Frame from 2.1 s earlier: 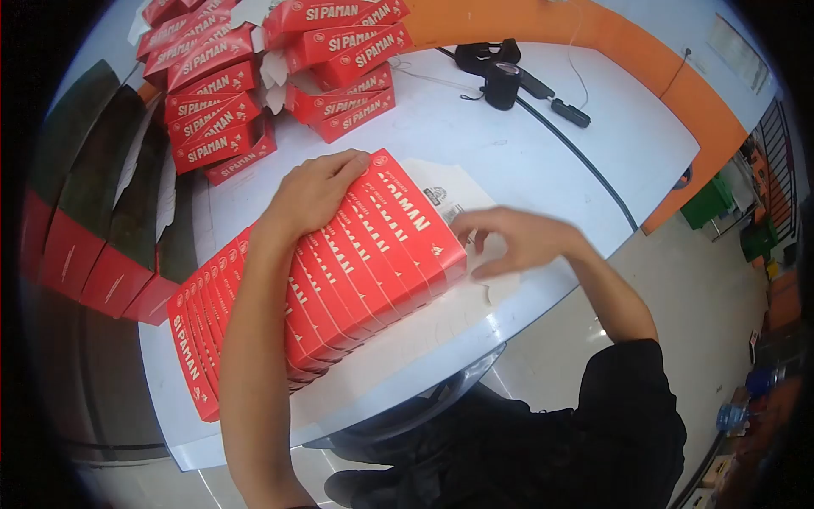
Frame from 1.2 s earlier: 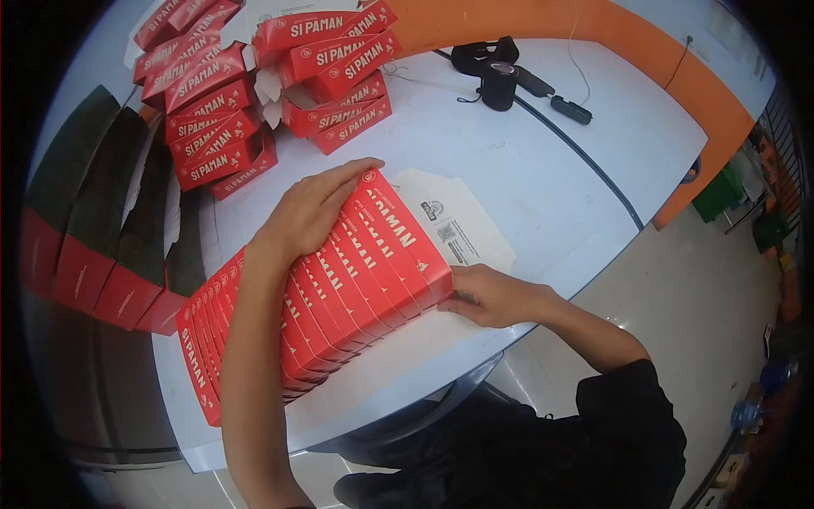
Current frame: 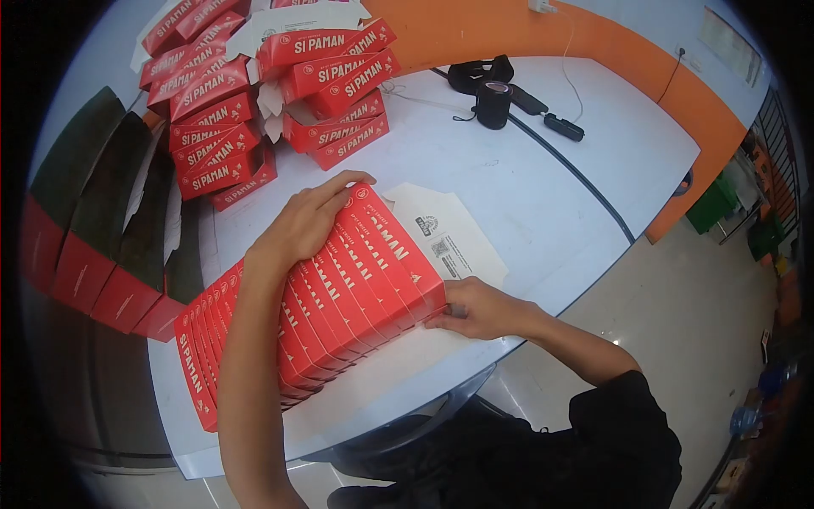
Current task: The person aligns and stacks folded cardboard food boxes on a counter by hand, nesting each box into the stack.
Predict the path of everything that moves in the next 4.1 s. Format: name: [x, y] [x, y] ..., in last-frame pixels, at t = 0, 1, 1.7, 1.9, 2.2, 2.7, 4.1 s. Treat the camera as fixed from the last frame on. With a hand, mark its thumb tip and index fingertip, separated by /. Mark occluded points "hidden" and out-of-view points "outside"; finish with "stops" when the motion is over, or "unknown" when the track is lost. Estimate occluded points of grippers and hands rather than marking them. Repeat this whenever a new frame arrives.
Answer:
row of nested red food boxes: [318, 300] [303, 310] [312, 306] [314, 306] [314, 305] [315, 303] [320, 298]
red Si Paman food box: [318, 41] [290, 41] [447, 214] [463, 219] [431, 231] [424, 219] [431, 224]
left hand: [346, 191]/[364, 184] [374, 169]/[387, 201] [365, 168]/[368, 201] [369, 168]/[370, 198] [368, 165]/[375, 198] [368, 163]/[375, 202] [377, 168]/[366, 206]
right hand: [432, 326]/[420, 311] [311, 39]/[307, 25] [417, 204]/[422, 191] [396, 219]/[396, 206] [399, 209]/[386, 203] [406, 206]/[387, 203] [446, 234]/[425, 200]

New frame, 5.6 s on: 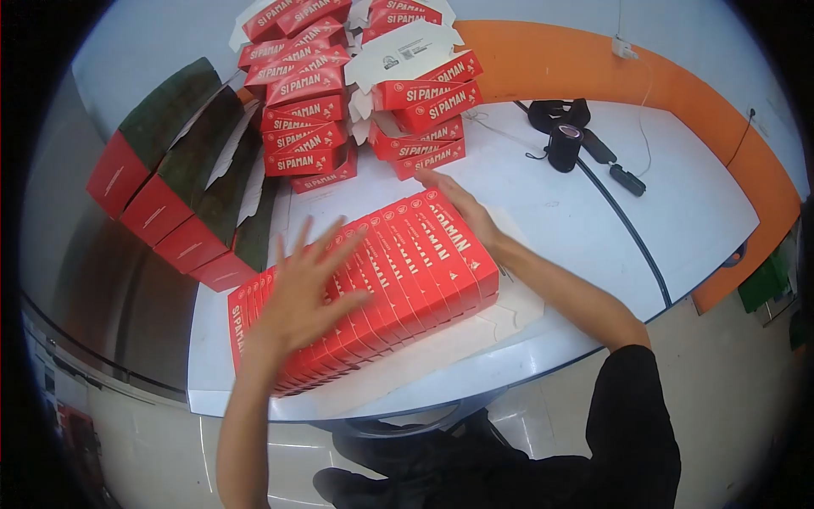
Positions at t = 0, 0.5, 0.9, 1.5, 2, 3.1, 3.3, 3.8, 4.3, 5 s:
red Si Paman food box: [466, 239] [463, 237] [464, 241] [462, 245] [461, 248] [455, 256] [454, 256] [457, 255] stops
left hand: [373, 300]/[359, 232] [407, 293]/[391, 232] [434, 254]/[419, 202] [421, 190]/[418, 200] [413, 196]/[408, 211] [410, 194]/[406, 206] [412, 196]/[407, 207] [409, 197]/[405, 202] stops
right hand: [440, 183]/[419, 172] [438, 206]/[416, 187] [439, 201]/[415, 188] [435, 212]/[425, 190] [429, 201]/[427, 198] [416, 236]/[420, 208] [450, 200]/[454, 168] [502, 248]/[460, 260] [469, 190]/[438, 202] [516, 219]/[480, 219]

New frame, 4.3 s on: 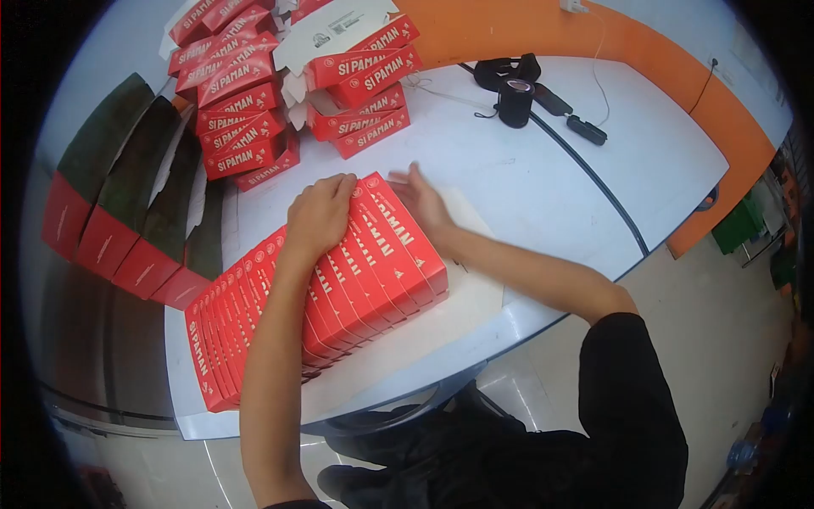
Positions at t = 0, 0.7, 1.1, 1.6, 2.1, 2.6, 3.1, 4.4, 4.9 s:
left hand: [350, 177]/[351, 184] [346, 178]/[348, 180] [348, 177]/[352, 178] [212, 203]/[220, 185] [178, 313]/[175, 293] [221, 371]/[203, 353] [199, 366]/[207, 358] stops
right hand: [414, 160]/[384, 176] [468, 185]/[430, 189] [453, 207]/[419, 214] [420, 229]/[387, 207] [382, 235]/[361, 222] [348, 260]/[343, 239] [308, 283]/[315, 259] [249, 314]/[257, 291] [239, 325]/[234, 297]

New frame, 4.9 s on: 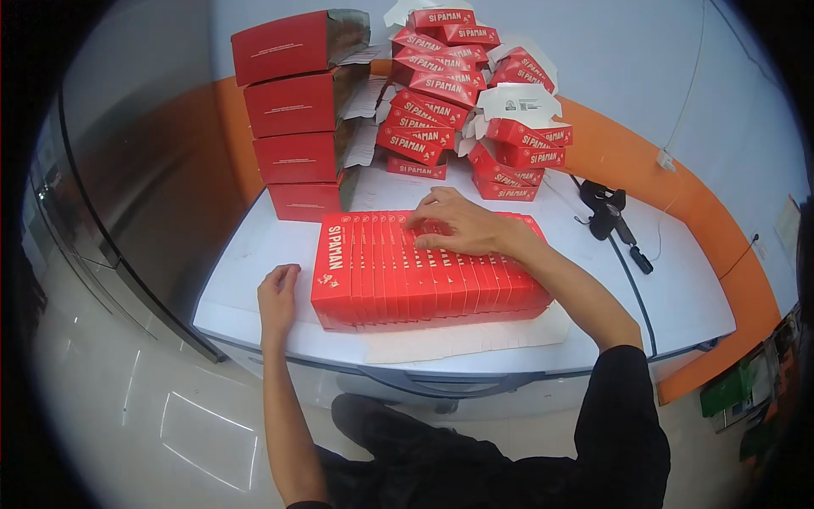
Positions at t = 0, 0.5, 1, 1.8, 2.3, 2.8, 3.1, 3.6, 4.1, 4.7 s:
red Si Paman food box: [519, 132] [519, 132] [519, 132] [519, 132] [520, 134] [570, 112] [566, 257] [547, 279] [540, 271] [539, 273]
left hand: [293, 269]/[296, 267] [292, 269]/[296, 268] [291, 268]/[295, 268] [287, 267]/[292, 267] [285, 267]/[290, 270] [285, 254]/[282, 245] [381, 183]/[377, 167] [492, 262]/[488, 231] [493, 261]/[487, 230] [535, 220]/[528, 204]
right hand: [418, 247]/[410, 229] [395, 257]/[393, 237] [382, 262]/[380, 241] [375, 266]/[363, 226] [556, 128]/[551, 113] [582, 123]/[582, 116] [576, 241]/[572, 230] [547, 249]/[542, 240] [554, 240]/[541, 236] [538, 245]/[533, 220]

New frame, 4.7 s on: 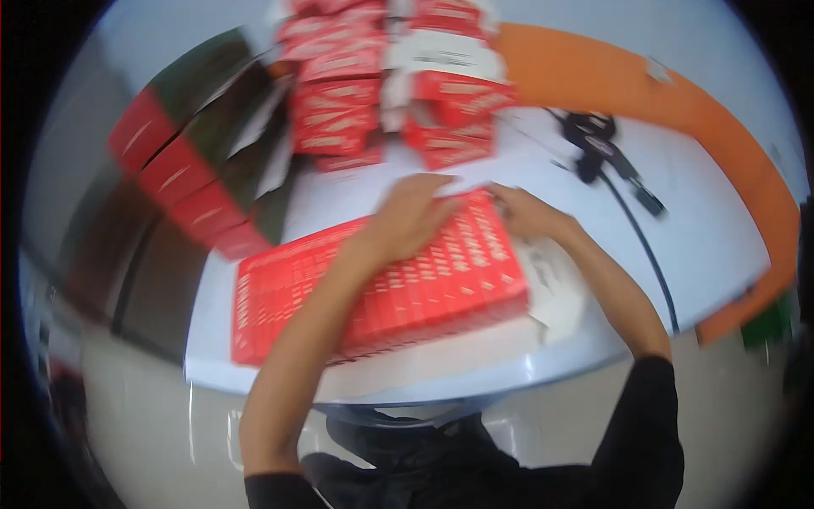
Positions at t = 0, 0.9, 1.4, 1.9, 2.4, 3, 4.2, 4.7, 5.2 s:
row of nested red food boxes: [379, 280] [388, 281] [394, 271] [385, 294] stops
left hand: [456, 206]/[450, 181] [480, 201]/[467, 210] [482, 208]/[489, 205] [471, 205]/[467, 204] [457, 196]/[467, 187] [458, 200]/[471, 188] [474, 199]/[466, 199] [468, 202]/[468, 198] [475, 195]/[463, 201]
right hand: [488, 224]/[477, 192] [469, 217]/[465, 206] [471, 224]/[469, 212] [472, 245]/[470, 230] [494, 221]/[485, 202] [474, 227]/[468, 216] [488, 225]/[483, 180] [511, 320]/[509, 300] [502, 333]/[496, 315]

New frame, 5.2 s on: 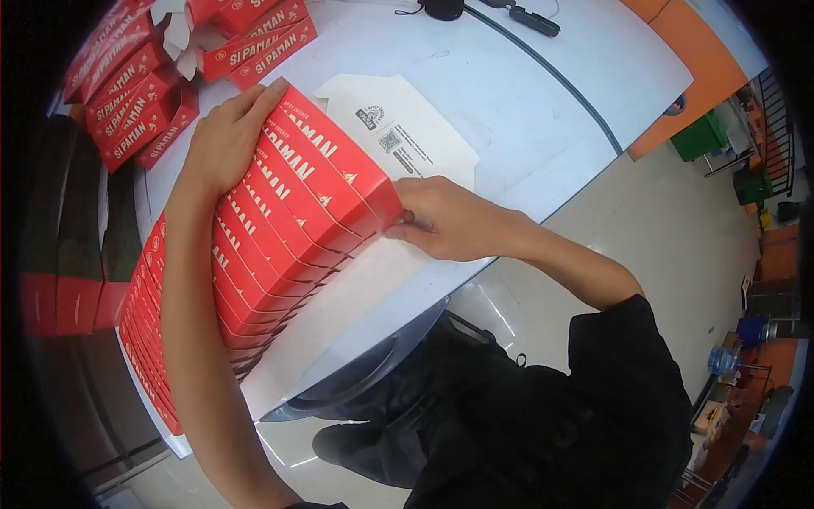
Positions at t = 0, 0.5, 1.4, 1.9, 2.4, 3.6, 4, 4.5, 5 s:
row of nested red food boxes: [252, 248] [242, 245] [235, 248] [241, 246] [243, 246] [221, 278] [221, 274] [229, 266] [237, 259]
red Si Paman food box: hidden hidden hidden hidden hidden outside hidden [398, 128] [358, 111]
left hand: [275, 83]/[274, 99] [273, 83]/[272, 108] [274, 85]/[272, 110] [254, 96]/[268, 86] [254, 99]/[266, 90] [271, 93]/[289, 76] [253, 94]/[267, 76] [252, 93]/[268, 97] [259, 89]/[275, 88]
right hand: [398, 236]/[379, 216] [384, 230]/[368, 214] [381, 220]/[368, 216] [305, 119]/[288, 70] [275, 144]/[261, 111] outside unknown

